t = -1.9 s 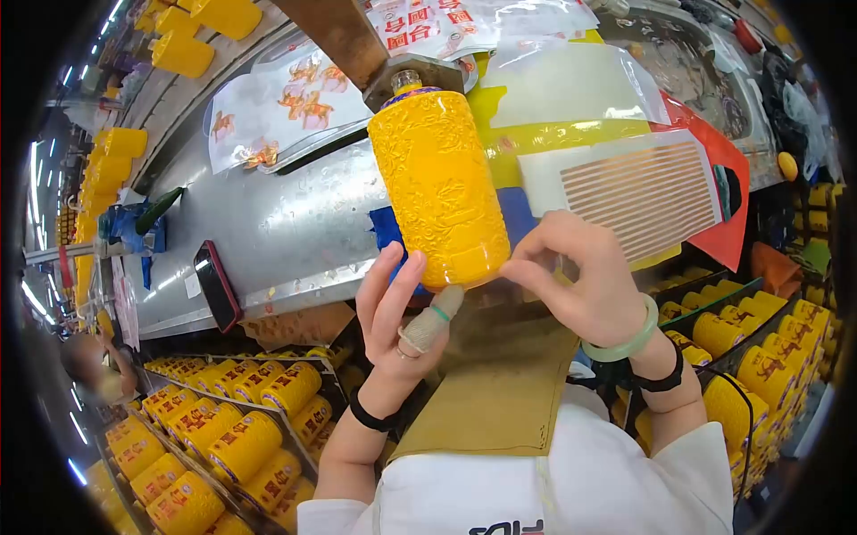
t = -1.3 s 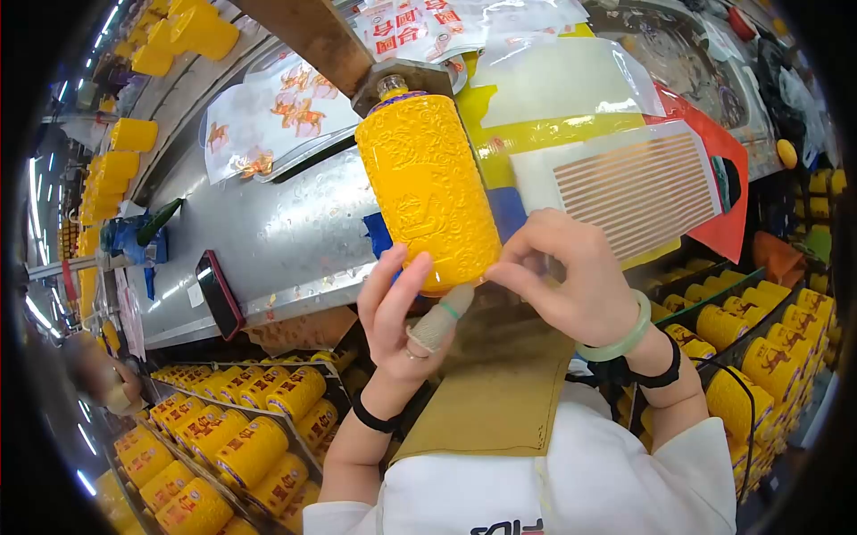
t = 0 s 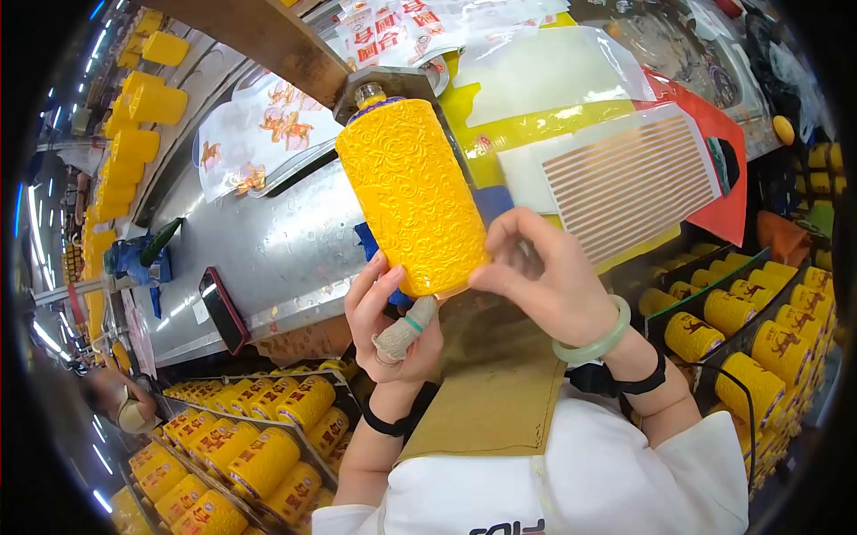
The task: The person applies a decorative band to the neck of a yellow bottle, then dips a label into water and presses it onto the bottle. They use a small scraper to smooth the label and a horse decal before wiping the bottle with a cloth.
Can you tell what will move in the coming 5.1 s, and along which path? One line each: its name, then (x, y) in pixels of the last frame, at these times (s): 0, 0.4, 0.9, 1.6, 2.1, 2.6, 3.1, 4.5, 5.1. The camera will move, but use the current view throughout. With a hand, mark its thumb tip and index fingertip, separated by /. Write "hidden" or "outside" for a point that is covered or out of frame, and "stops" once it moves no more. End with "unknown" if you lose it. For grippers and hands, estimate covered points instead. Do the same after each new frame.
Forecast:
blank white backing sheet: (552, 74) (552, 74) (552, 74) (552, 74) (548, 81) (534, 63) (657, 101) hidden hidden
left hand: (444, 288)/(404, 273) (441, 290)/(428, 284) (442, 291)/(458, 288) (475, 282)/(485, 265) (407, 304)/(335, 225) (364, 301)/(320, 215) (307, 274)/(303, 190) (472, 294)/(359, 207) (499, 267)/(368, 207)
right hand: (476, 272)/(490, 252) (478, 273)/(491, 254) (567, 203)/(543, 213) (485, 192)/(480, 184) (602, 47)/(613, 34) (537, 15)/(560, 27) (721, 139)/(712, 86) (652, 12)/(648, 3) (618, 57)/(608, 48)

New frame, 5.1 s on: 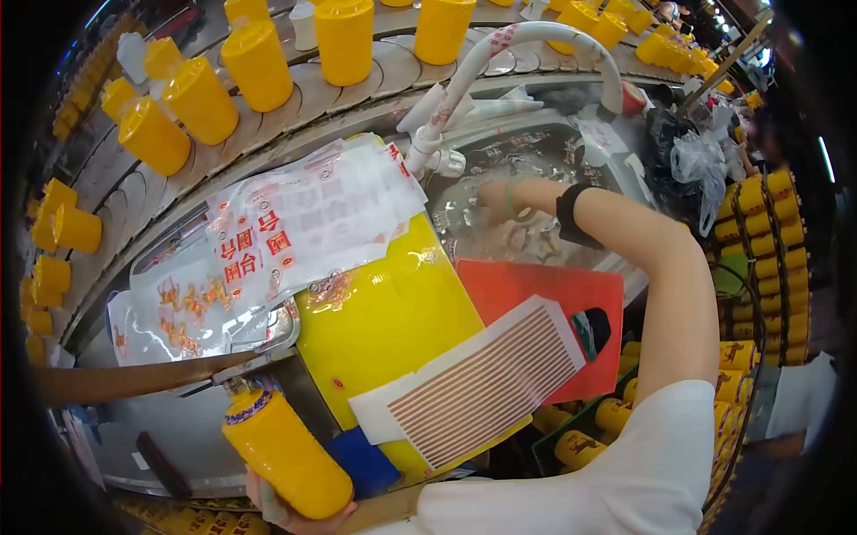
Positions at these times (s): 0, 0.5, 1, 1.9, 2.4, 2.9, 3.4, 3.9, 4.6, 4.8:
decal sheet with round logos: hidden hidden hidden hidden (516, 207) (496, 196) (402, 314) (400, 276) (370, 326) (370, 323)
left hand: (357, 498)/(258, 484) (350, 494)/(262, 488) (348, 497)/(262, 489) (357, 497)/(261, 486) (356, 498)/(262, 479) (350, 508)/(260, 479) (337, 511)/(256, 477) (331, 506)/(254, 473) (339, 504)/(325, 504) (324, 504)/(324, 514)
right hand: (486, 226)/(478, 212) (489, 232)/(468, 213) (495, 238)/(484, 217) (519, 231)/(510, 216) (514, 181)/(506, 172) (517, 165)/(505, 150) (380, 285)/(370, 277) (423, 220)/(406, 204) (399, 326)/(399, 301) (389, 331)/(377, 312)

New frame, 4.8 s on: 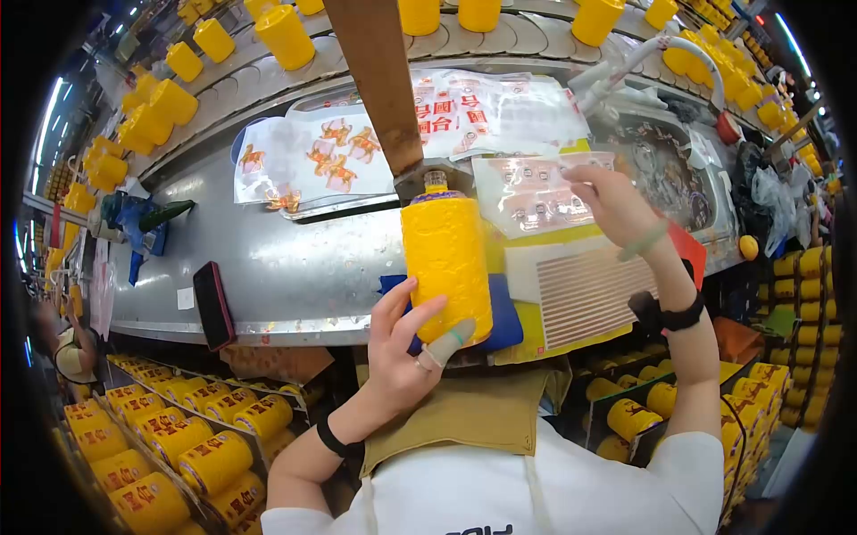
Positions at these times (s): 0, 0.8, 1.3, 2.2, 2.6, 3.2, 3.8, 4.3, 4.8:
small dark scraper: hidden hidden hidden hidden hidden (477, 193) (491, 208) (503, 251) (501, 243)
small round red logo decal: hidden hidden hidden hidden (551, 144) (498, 178) (442, 215) stops
left hand: (453, 337)/(470, 330) (381, 283)/(376, 234) (373, 260)/(382, 216) (386, 268)/(381, 225) (455, 283)/(419, 212) (440, 266)/(409, 211) (447, 282)/(411, 220) (414, 245)/(401, 208) (429, 250)/(403, 198)
right hand: (572, 185)/(563, 174) (594, 141)/(585, 131) (589, 128)/(580, 122) (583, 132)/(600, 133) (573, 143)/(566, 134) (452, 200)/(435, 174) (442, 214)/(458, 199) (503, 207)/(485, 224) (454, 245)/(479, 239)

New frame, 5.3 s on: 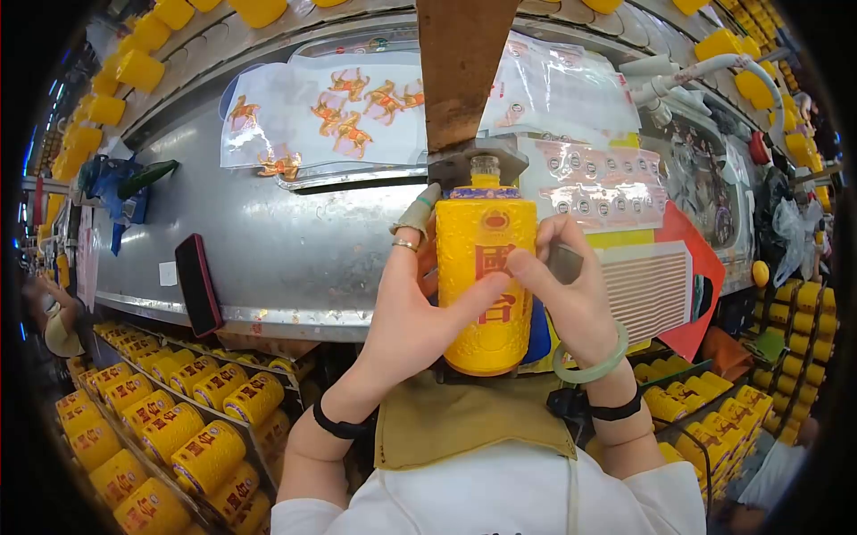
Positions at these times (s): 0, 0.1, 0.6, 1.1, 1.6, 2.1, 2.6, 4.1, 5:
small dark scraper: (564, 262) (564, 262) (566, 262) (567, 261) (564, 263) (565, 263) (570, 255) (499, 196) (463, 300)
left hand: (490, 279)/(445, 191) (492, 281)/(445, 190) (479, 263)/(438, 192) (477, 262)/(440, 193) (474, 262)/(441, 192) (476, 259)/(442, 190) (488, 269)/(444, 190) (493, 268)/(446, 192) (470, 325)/(418, 239)
right hand: (506, 259)/(535, 249) (506, 259)/(535, 248) (508, 258)/(534, 247) (511, 257)/(536, 246) (507, 260)/(534, 248) (507, 259)/(534, 246) (512, 250)/(537, 238) (524, 204)/(491, 172) (549, 328)/(545, 270)

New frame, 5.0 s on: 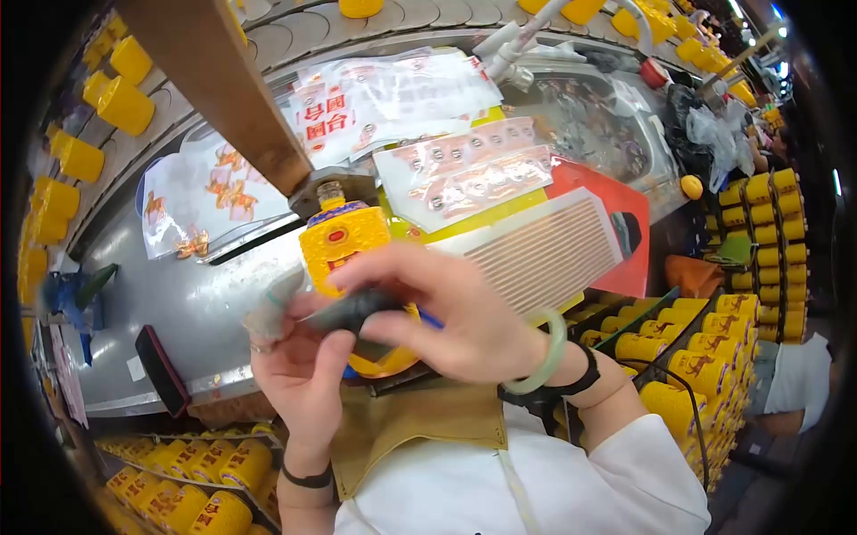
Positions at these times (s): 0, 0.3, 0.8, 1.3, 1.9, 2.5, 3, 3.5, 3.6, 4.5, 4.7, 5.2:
yellow embossed bottle: (358, 274) (358, 274) (358, 274) (359, 292) (359, 292) (355, 295) (355, 294) (358, 292) (357, 293) (343, 299) (343, 299) (360, 288)
small dark scraper: (345, 313) (265, 311) (274, 310) (267, 314) stops
green and black scraper: (625, 233) (626, 230) (628, 226) (547, 215) (422, 273) (378, 316) (416, 250) (413, 241) (419, 230) (354, 403) (347, 234) (474, 254)
left hand: (339, 331)/(273, 272) (252, 306)/(213, 269) (287, 307)/(249, 266) (336, 304)/(308, 250) (351, 310)/(307, 251) (296, 300)/(297, 256) (352, 315)/(306, 254) (354, 313)/(306, 252) (354, 314)/(306, 253) (236, 320)/(250, 283) (245, 323)/(255, 278) (416, 381)/(392, 303)
right hand: (388, 312)/(356, 262) (603, 190)/(611, 171) (633, 222)/(639, 208) (569, 198)/(553, 175) (378, 297)/(391, 234) (403, 359)/(371, 356) (425, 257)/(428, 213) (423, 237)/(424, 205) (426, 237)/(419, 208) (383, 376)/(353, 370) (395, 266)/(380, 260) (484, 252)/(497, 210)

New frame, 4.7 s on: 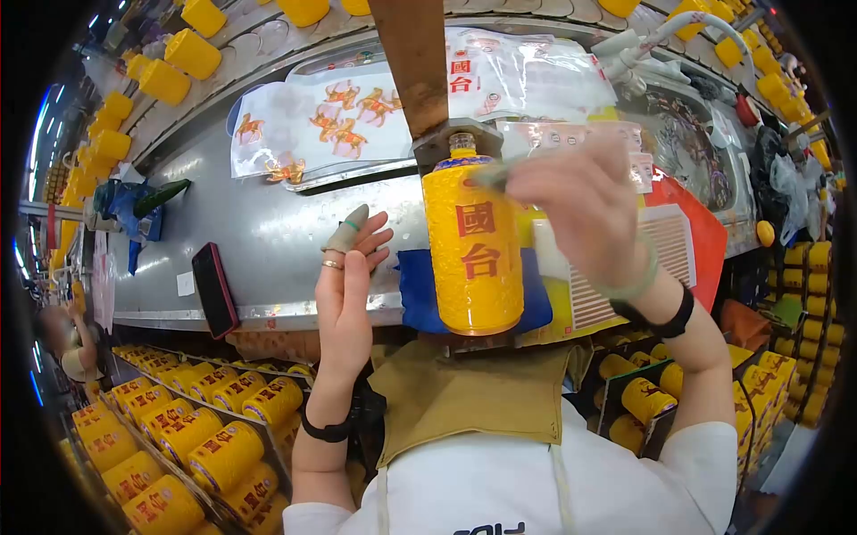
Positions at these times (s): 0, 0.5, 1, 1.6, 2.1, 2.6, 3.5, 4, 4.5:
green and black scraper: (493, 179) (602, 230) (542, 233) (554, 228) (551, 184) (473, 170) (559, 215) (559, 218) (568, 187)
left hand: (349, 249)/(363, 209) (509, 346)/(505, 263) (497, 316)/(484, 247) (504, 310)/(521, 256) (496, 307)/(485, 243) (502, 321)/(431, 227) (518, 334)/(491, 237) (515, 311)/(484, 215) (506, 292)/(465, 213)
right hand: (530, 223)/(520, 212) (608, 231)/(626, 195) (502, 244)/(513, 213) (564, 202)/(539, 191) (563, 204)/(557, 173) (509, 221)/(481, 206) (566, 213)/(578, 182) (567, 210)/(577, 183) (579, 181)/(587, 150)

